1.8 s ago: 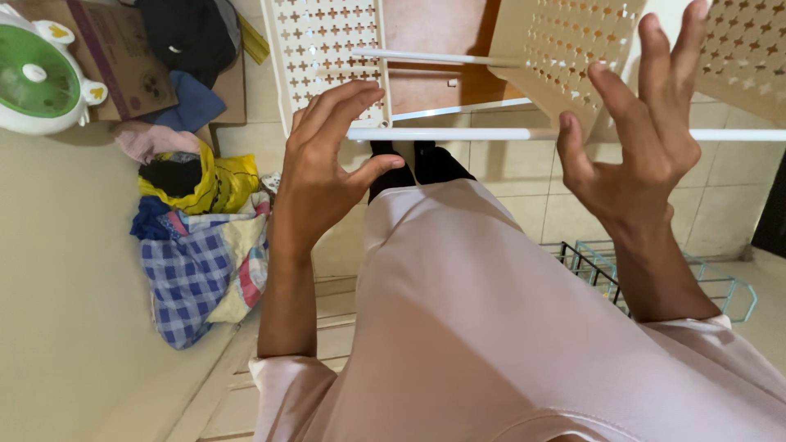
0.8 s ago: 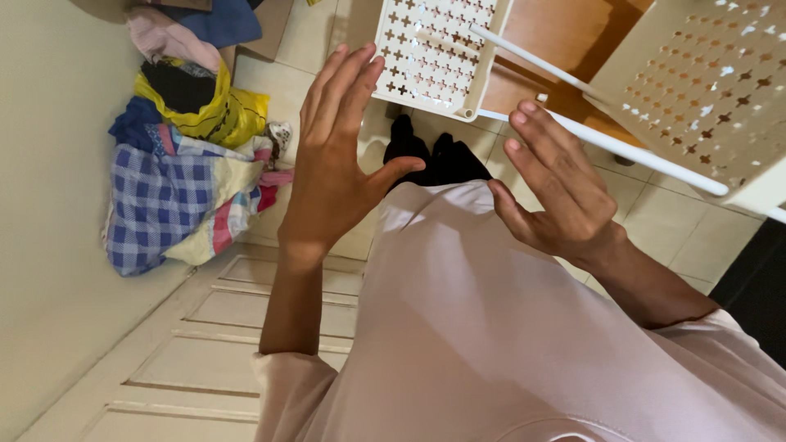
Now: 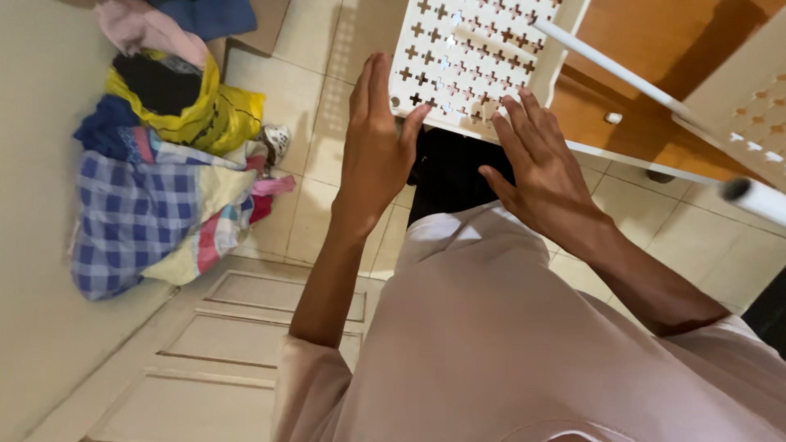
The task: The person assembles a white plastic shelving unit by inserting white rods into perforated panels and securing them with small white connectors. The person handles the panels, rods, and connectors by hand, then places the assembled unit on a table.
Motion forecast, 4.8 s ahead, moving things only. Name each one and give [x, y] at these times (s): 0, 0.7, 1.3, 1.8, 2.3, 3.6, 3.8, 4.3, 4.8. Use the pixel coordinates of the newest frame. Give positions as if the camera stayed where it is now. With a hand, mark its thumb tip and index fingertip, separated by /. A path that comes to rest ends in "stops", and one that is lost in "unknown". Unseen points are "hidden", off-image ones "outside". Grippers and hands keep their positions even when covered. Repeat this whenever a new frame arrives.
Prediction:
white perforated plastic tray: [481, 49] [479, 50] [471, 54] [461, 57] [451, 59] [431, 46] [421, 42] [396, 27] [375, 12]
left hand: [424, 105]/[381, 52] [396, 90]/[387, 51] [394, 99]/[383, 59] [392, 95]/[379, 61] [385, 106]/[371, 68] [378, 128]/[365, 99] [374, 132]/[362, 106] [355, 154]/[344, 129] [337, 164]/[326, 149]
right hand: [483, 169]/[497, 117] [510, 143]/[485, 125] [504, 145]/[481, 128] [499, 143]/[478, 125] [495, 141]/[471, 126] [503, 144]/[480, 133] [496, 139]/[484, 127] [493, 150]/[497, 104] [501, 148]/[489, 132]

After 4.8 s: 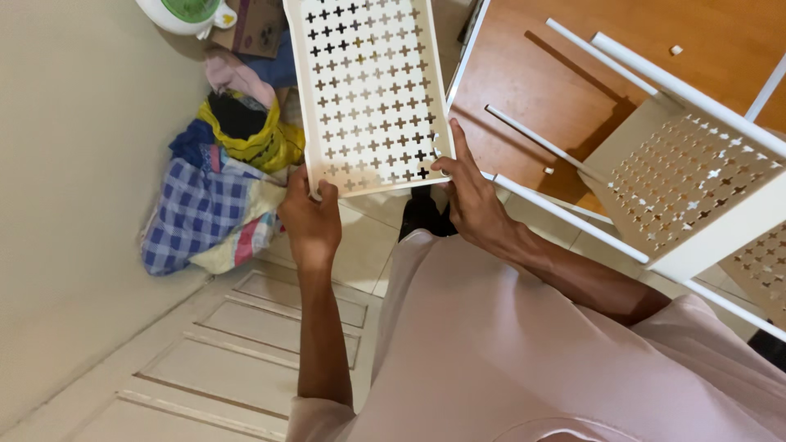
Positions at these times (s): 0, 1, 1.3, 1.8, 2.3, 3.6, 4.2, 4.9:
white perforated plastic tray: [372, 88] [414, 61] [427, 40] [433, 29] outside [478, 74] [474, 75] [461, 81]
left hand: [325, 181]/[320, 171] [381, 133]/[355, 98] [469, 122]/[457, 72] [482, 86]/[472, 78] [480, 34]/[466, 37] [445, 98]/[433, 58] [419, 99]/[412, 99] [421, 111]/[415, 119]
right hand: [450, 182]/[436, 166] [490, 141]/[479, 116] [497, 112]/[491, 83] [501, 94]/[493, 57] [491, 118]/[530, 49] [530, 105]/[541, 39] [532, 102]/[547, 29] [542, 66]/[569, 15]

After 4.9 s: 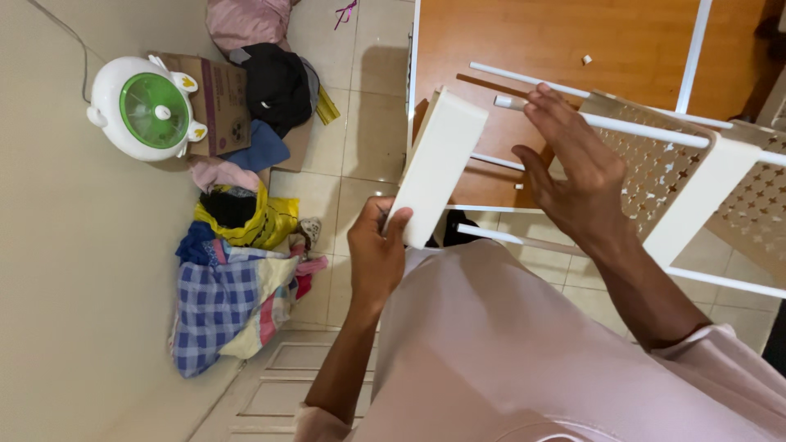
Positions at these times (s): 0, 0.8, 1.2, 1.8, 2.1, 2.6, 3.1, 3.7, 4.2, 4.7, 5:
white perforated plastic tray: [437, 166] [448, 156] [451, 153] [459, 152] [459, 143] [461, 140] [462, 143] stops
white shelving unit with rods and baskets: [675, 190] [666, 181] [667, 188] [659, 178] [650, 174] stops
left hand: [408, 206]/[404, 210] [430, 208]/[424, 188] [459, 170]/[444, 142] [470, 129]/[468, 125] [459, 123]/[462, 141] [460, 130]/[459, 149] [464, 127]/[461, 148] [462, 123]/[462, 140] [459, 120]/[459, 141] [458, 120]/[448, 149] [462, 121]/[456, 146]
right hand: [514, 145]/[527, 106] [506, 111]/[511, 91] [508, 117]/[513, 101] [510, 113]/[517, 92] [507, 115]/[511, 96] [505, 118]/[509, 101] stops

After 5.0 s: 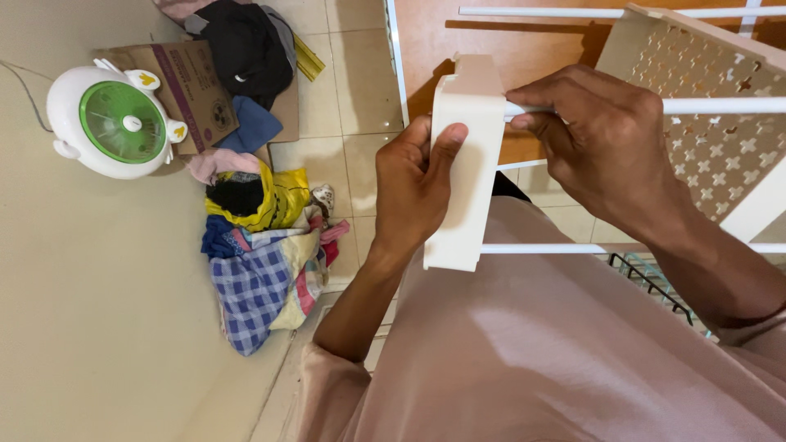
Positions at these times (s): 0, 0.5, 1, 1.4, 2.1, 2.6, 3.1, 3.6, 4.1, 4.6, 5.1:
white perforated plastic tray: [467, 162] [469, 167] [466, 167] [467, 173] [467, 184] [486, 163] [486, 163] [482, 162] [483, 171] [488, 158] [485, 153]
white shelving unit with rods and baskets: [718, 128] [718, 126] [717, 130] [715, 138] [740, 172] [767, 172] [767, 172] [746, 177] [747, 193] [759, 185] [756, 177]
left hand: [461, 128]/[460, 154] [470, 140]/[475, 141] [469, 143]/[473, 151] [469, 137]/[470, 151] [467, 143]/[470, 130] [472, 216]/[404, 152] [508, 253]/[464, 201] [526, 263]/[499, 223] [524, 249]/[498, 220] [509, 232]/[500, 209] [506, 232]/[494, 207]
right hand: [520, 111]/[516, 100] [527, 115]/[516, 105] [519, 112]/[511, 100] [522, 123]/[536, 112] [537, 134]/[547, 95] [560, 179]/[593, 143] [538, 245]/[551, 205] [530, 245]/[539, 218] [543, 229]/[552, 221] [548, 228]/[549, 221] [541, 232]/[544, 222]

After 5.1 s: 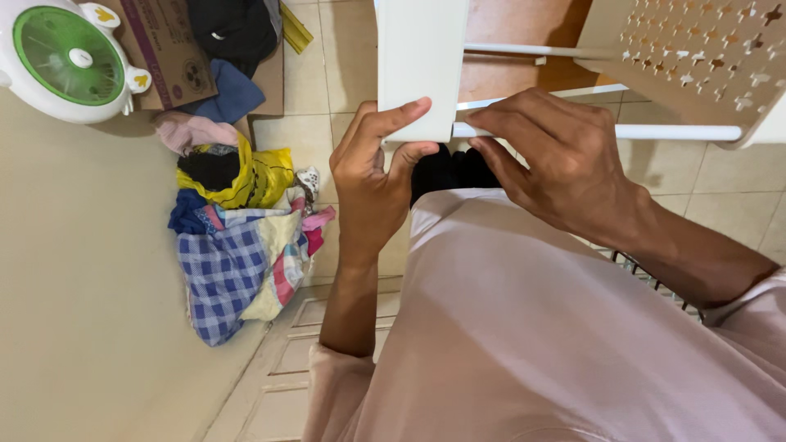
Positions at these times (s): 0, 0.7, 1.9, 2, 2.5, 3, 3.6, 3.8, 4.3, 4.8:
white perforated plastic tray: [421, 56] [421, 59] [438, 55] [439, 38] [426, 8] [440, 4] outside outside outside outside
white shelving unit with rods and baskets: [698, 55] [692, 58] [751, 68] [784, 55] outside outside outside outside outside outside
left hand: [440, 141]/[422, 104] [441, 144]/[426, 111] [454, 143]/[437, 137] [449, 144]/[433, 140] [427, 139]/[415, 159] [436, 139]/[423, 159] [445, 140]/[422, 160] [459, 140]/[423, 158] [456, 138]/[422, 158] [465, 135]/[429, 153]
right hand: [478, 142]/[476, 121] [478, 146]/[472, 129] [487, 158]/[490, 136] [495, 165]/[494, 132] [553, 160]/[573, 141] [571, 161]/[603, 141] [587, 158]/[616, 126] [589, 156]/[615, 127] [584, 152]/[603, 128] [580, 150]/[599, 133]

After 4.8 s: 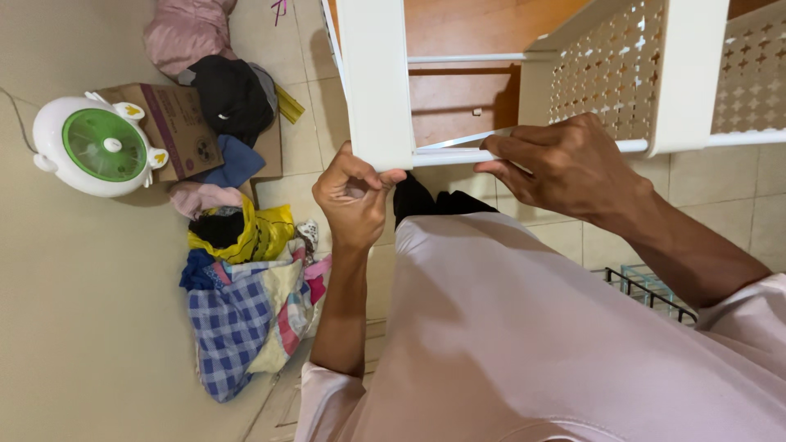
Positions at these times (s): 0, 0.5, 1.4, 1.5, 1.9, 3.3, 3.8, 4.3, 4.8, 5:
white perforated plastic tray: [375, 76] [374, 79] [380, 88] [380, 88] [380, 88] [320, 91] [318, 91] [330, 76] [370, 68] [402, 74]
white shelving unit with rods and baskets: [636, 74] [627, 76] [629, 78] [629, 78] [629, 78] [637, 75] [631, 76] [636, 76] [669, 76] [665, 93]
left hand: [402, 169]/[375, 183] [399, 166]/[377, 179] [417, 159]/[343, 105] [419, 159]/[341, 107] [413, 180]/[353, 155] [372, 167]/[363, 158] [371, 172]/[367, 160] [375, 177]/[363, 153] [377, 185]/[373, 171] [388, 197]/[384, 185]
right hand: [484, 171]/[497, 158] [474, 165]/[483, 149] [485, 147]/[485, 108] [487, 146]/[490, 101] [503, 181]/[517, 146] [500, 161]/[480, 140] [496, 169]/[478, 151] [502, 182]/[482, 162] [510, 190]/[492, 174] [519, 213]/[497, 198]

